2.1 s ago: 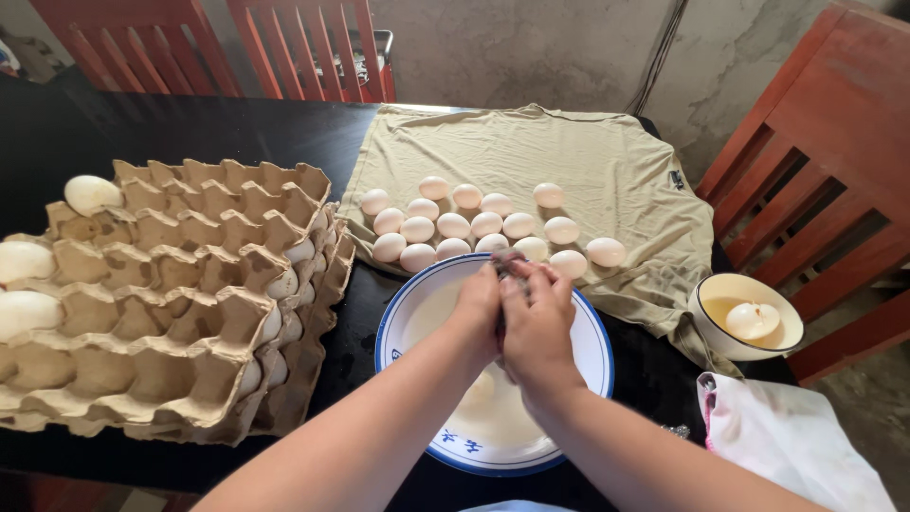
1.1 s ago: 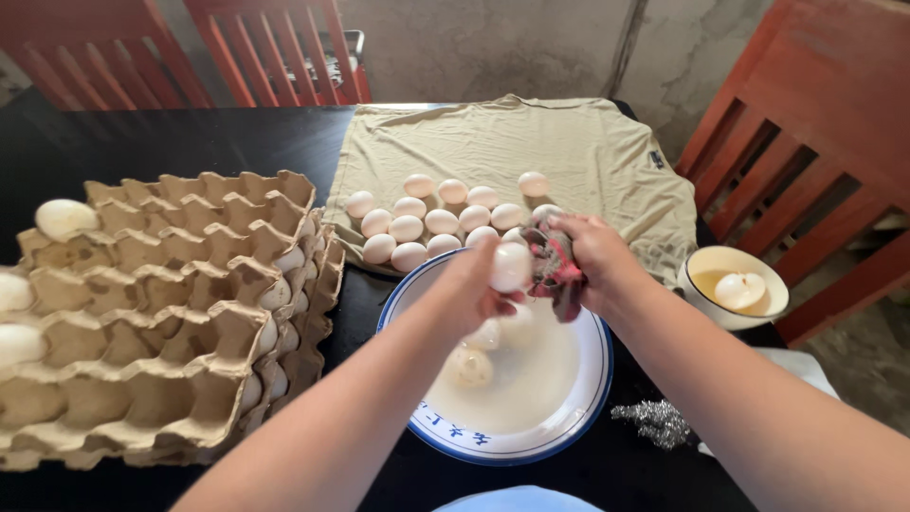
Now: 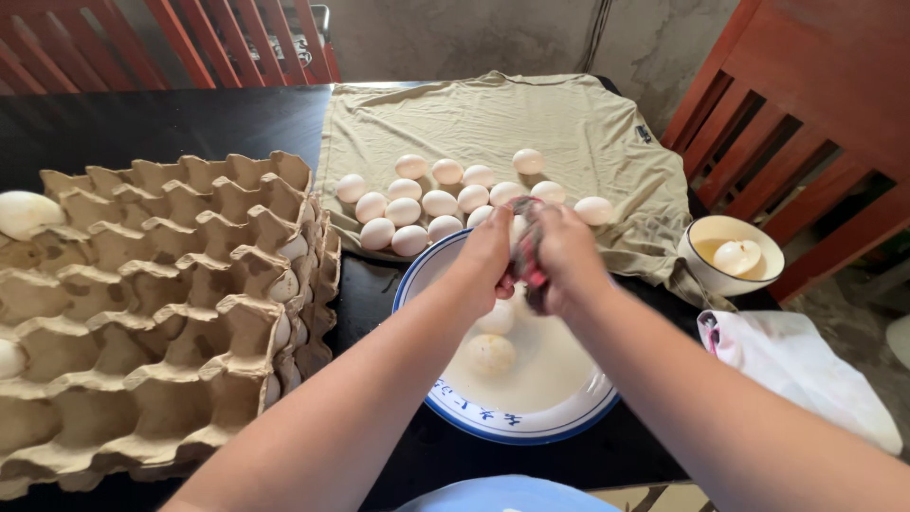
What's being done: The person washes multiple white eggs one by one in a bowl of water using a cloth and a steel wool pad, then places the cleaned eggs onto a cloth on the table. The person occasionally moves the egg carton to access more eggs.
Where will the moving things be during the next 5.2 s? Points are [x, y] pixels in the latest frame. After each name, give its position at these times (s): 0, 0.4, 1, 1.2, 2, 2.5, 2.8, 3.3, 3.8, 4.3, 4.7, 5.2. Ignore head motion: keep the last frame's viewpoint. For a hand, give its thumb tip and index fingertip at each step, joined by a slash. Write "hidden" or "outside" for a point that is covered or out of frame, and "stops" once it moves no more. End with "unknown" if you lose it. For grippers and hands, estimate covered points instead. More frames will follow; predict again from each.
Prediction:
gray and red rag: [530, 259] [579, 239] [588, 266] [673, 218] [726, 248] [605, 251] [540, 261] [502, 288] [529, 272] [575, 235] [610, 241] [605, 257]
white egg: [516, 235] [529, 247] [561, 248] [614, 229] [603, 238] stops
white egg: [528, 302] [528, 302] [528, 302] [528, 302] [528, 302] [517, 266] [508, 238] [521, 238] [534, 237] [549, 237] [574, 217] [587, 222]
left hand: [501, 205]/[524, 223] [503, 217]/[527, 237] [555, 214]/[579, 235] [632, 204]/[612, 224] [572, 228]/[566, 221] [537, 283]/[520, 262] [496, 212]/[524, 232] [489, 227]/[523, 249] [504, 224]/[529, 239] [551, 209]/[552, 222] [602, 237]/[574, 187] [609, 241]/[593, 202]
right hand: [530, 214]/[517, 215] [562, 194]/[537, 199] [591, 207]/[572, 208] [706, 175]/[680, 175] [757, 203]/[719, 211] [616, 204]/[599, 204] [524, 198]/[524, 197] [503, 218]/[508, 216] [521, 190]/[516, 183] [586, 179]/[560, 182] [622, 192]/[585, 200] [618, 193]/[602, 194]

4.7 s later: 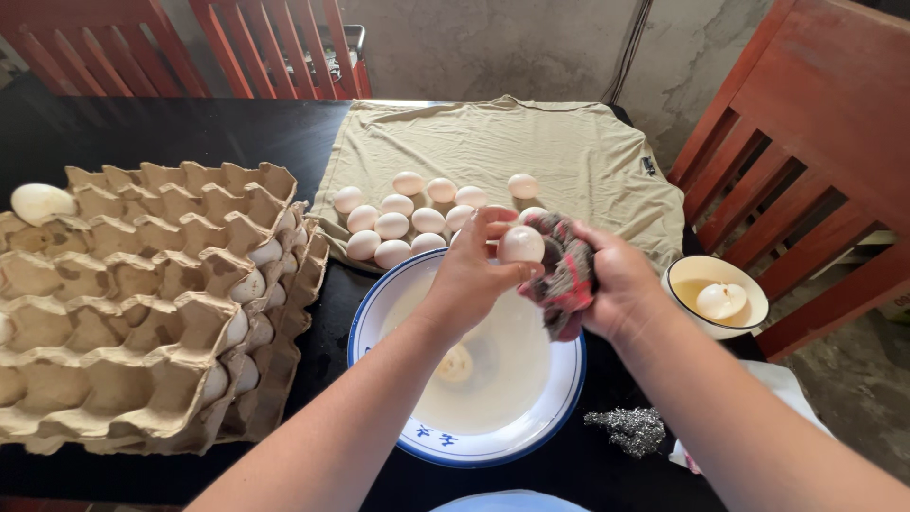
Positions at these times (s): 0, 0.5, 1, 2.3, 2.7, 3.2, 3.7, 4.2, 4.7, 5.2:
gray and red rag: [563, 274] [556, 290] [527, 294] [529, 288] [537, 291] [533, 301] [511, 291] [455, 300] [430, 274] [517, 265]
white egg: [522, 247] [537, 254] [506, 250] [504, 253] [506, 254] [494, 259] [491, 251] [421, 197] [249, 171] [246, 176]
left hand: [541, 270]/[522, 217] [549, 275]/[542, 234] [523, 264]/[482, 207] [522, 272]/[494, 195] [524, 260]/[509, 237] [517, 272]/[510, 262] [507, 273]/[491, 226] [430, 223]/[410, 171] [244, 190]/[244, 152] [402, 330]/[419, 295]
right hand: [577, 226]/[544, 231] [573, 227]/[559, 226] [540, 242]/[533, 240] [536, 234]/[515, 231] [542, 242]/[513, 232] [537, 262]/[507, 251] [537, 240]/[508, 221] [457, 250]/[428, 259] [438, 225]/[410, 232] [537, 226]/[499, 217]

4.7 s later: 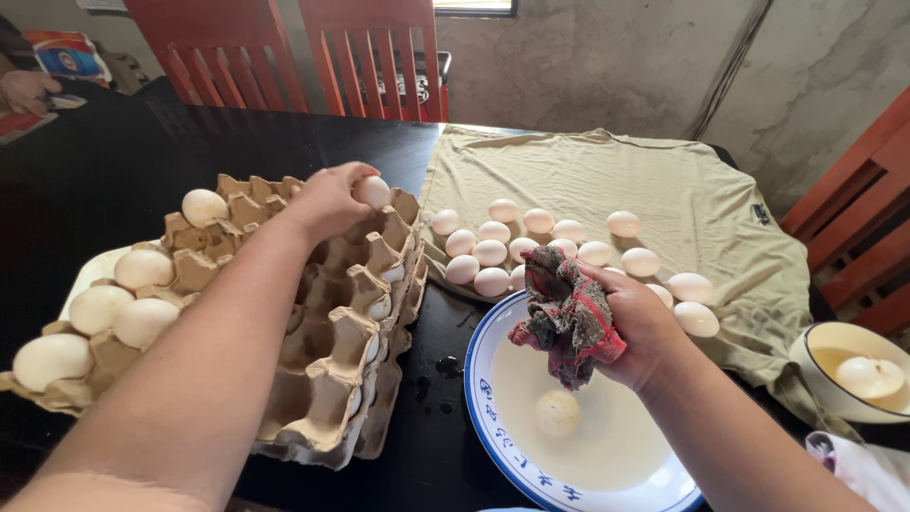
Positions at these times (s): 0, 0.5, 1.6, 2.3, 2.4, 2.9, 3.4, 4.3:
gray and red rag: [567, 316] [668, 316] [660, 364] [629, 341] [637, 347] [648, 342] [674, 336] [702, 272]
white egg: [564, 370] [564, 370] [618, 340] [613, 310] [617, 317] [592, 318] [621, 318] [602, 284]
left hand: [369, 213]/[371, 175] [522, 369]/[536, 333] [614, 307]/[637, 338] [607, 288]/[624, 319] [607, 288]/[624, 319] [585, 281]/[608, 305] [621, 284]/[638, 316] [593, 260]/[638, 277]
right hand: [579, 265]/[548, 270] [697, 276]/[648, 262] [646, 305]/[624, 315] [633, 294]/[614, 302] [637, 297]/[620, 304] [659, 294]/[640, 299] [666, 282]/[647, 293] [723, 240]/[692, 238]

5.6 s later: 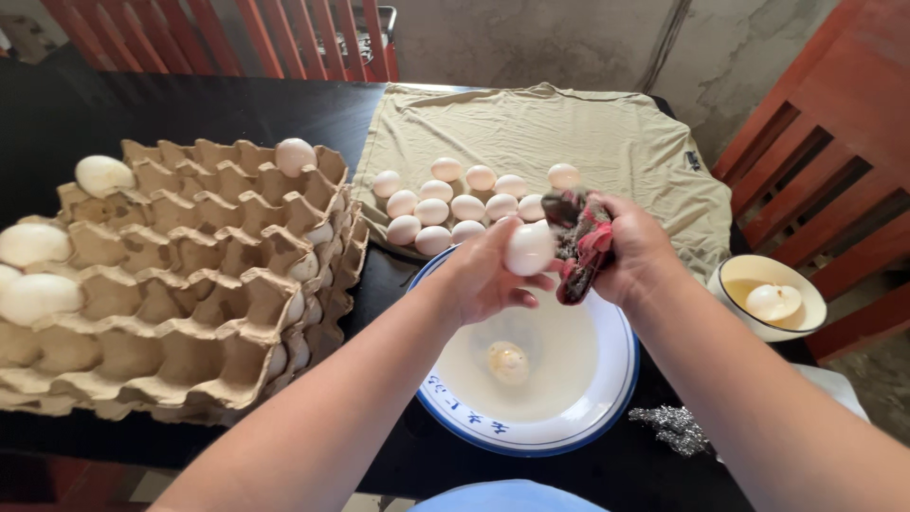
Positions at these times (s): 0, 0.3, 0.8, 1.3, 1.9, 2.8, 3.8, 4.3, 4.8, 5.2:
gray and red rag: [579, 245] [557, 277] [587, 257] [561, 276] [569, 284] [605, 315] [547, 290] [607, 254] [545, 270] [616, 262]
white egg: [529, 249] [542, 259] [484, 167] hidden hidden [434, 176] stops
stained white egg: [508, 363] [508, 363] [508, 363] [508, 363] [508, 363] [509, 359] [532, 303] [544, 272] [546, 259] [548, 247]
left hand: [508, 217]/[542, 249] [528, 229]/[539, 261] [491, 142]/[498, 157] [425, 167]/[405, 160] [428, 173]/[410, 165] [499, 380]/[524, 347] [524, 243]/[550, 272] [541, 242]/[563, 270] [532, 224]/[560, 242] [530, 210]/[571, 241]
right hand: [587, 204]/[561, 205] [549, 220]/[537, 225] [620, 216]/[587, 213] [585, 237]/[562, 235] [595, 247]/[568, 242] [624, 270]/[595, 266] [552, 233]/[539, 241] [614, 201]/[587, 210] [555, 230]/[559, 212] [625, 203]/[605, 196]

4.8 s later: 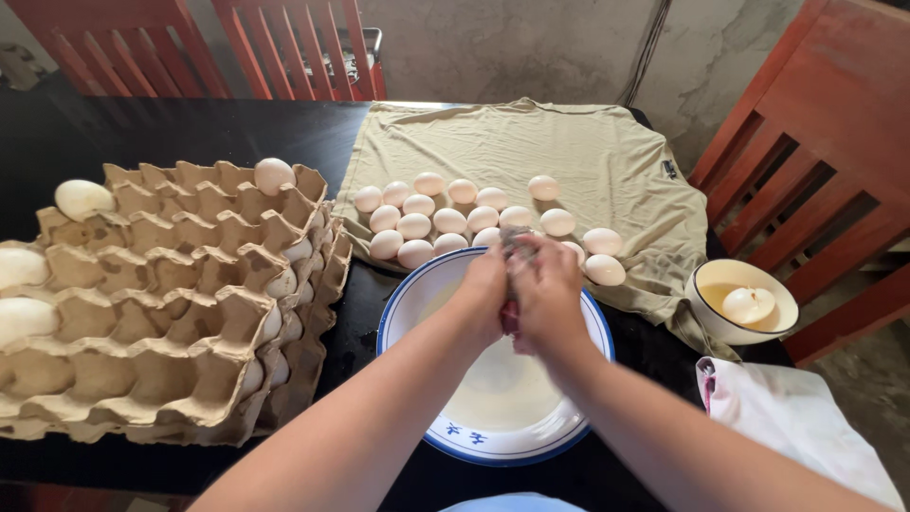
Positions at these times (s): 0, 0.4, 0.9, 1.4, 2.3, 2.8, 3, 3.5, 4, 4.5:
gray and red rag: [515, 284] [584, 276] [566, 293] [539, 257] [625, 235] [543, 281] [589, 273] [566, 274] [603, 244] [540, 300]
stained white egg: [523, 273] [524, 262] [547, 277] [546, 268] [544, 253] [546, 271] [546, 278] [532, 274] [517, 267] [526, 270]
left hand: [507, 240]/[534, 257] [504, 227]/[543, 256] [541, 243]/[561, 267] [531, 229]/[560, 249] [528, 219]/[551, 242] [521, 230]/[541, 245] [538, 240]/[553, 265] [521, 235]/[538, 256] [507, 229]/[539, 253] [520, 238]/[537, 254]
right hand: [523, 245]/[527, 228] [589, 219]/[572, 213] [565, 243]/[559, 243] [537, 234]/[546, 212] [637, 197]/[616, 197] [530, 243]/[543, 226] [564, 221]/[559, 226] [540, 242]/[541, 238] [620, 209]/[594, 215] [536, 263]/[541, 247]

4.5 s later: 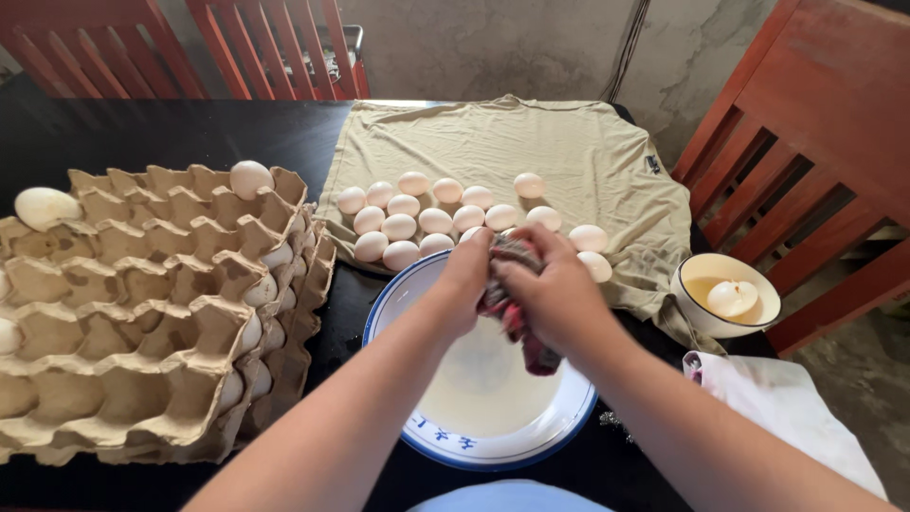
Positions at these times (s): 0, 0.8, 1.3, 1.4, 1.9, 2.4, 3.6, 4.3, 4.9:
gray and red rag: [516, 296] [555, 278] [574, 268] [527, 281] [533, 273] [501, 276] [543, 270] [545, 259] [567, 267]
stained white egg: [503, 265] [518, 269] [489, 265] [498, 265] [505, 265] [474, 255] [507, 255] [511, 247] [516, 270]
left hand: [495, 233]/[512, 249] [509, 237]/[522, 263] [490, 225]/[506, 236] [483, 230]/[508, 247] [489, 229]/[506, 250] [468, 226]/[486, 254] [490, 227]/[512, 249] [493, 220]/[510, 242] [494, 240]/[515, 260]
right hand: [511, 259]/[516, 242] [522, 240]/[514, 231] [568, 222]/[557, 222] [537, 251]/[531, 240] [510, 235]/[511, 233] [499, 255]/[504, 223] [520, 227]/[520, 225] [525, 225]/[520, 218] [537, 222]/[539, 221]

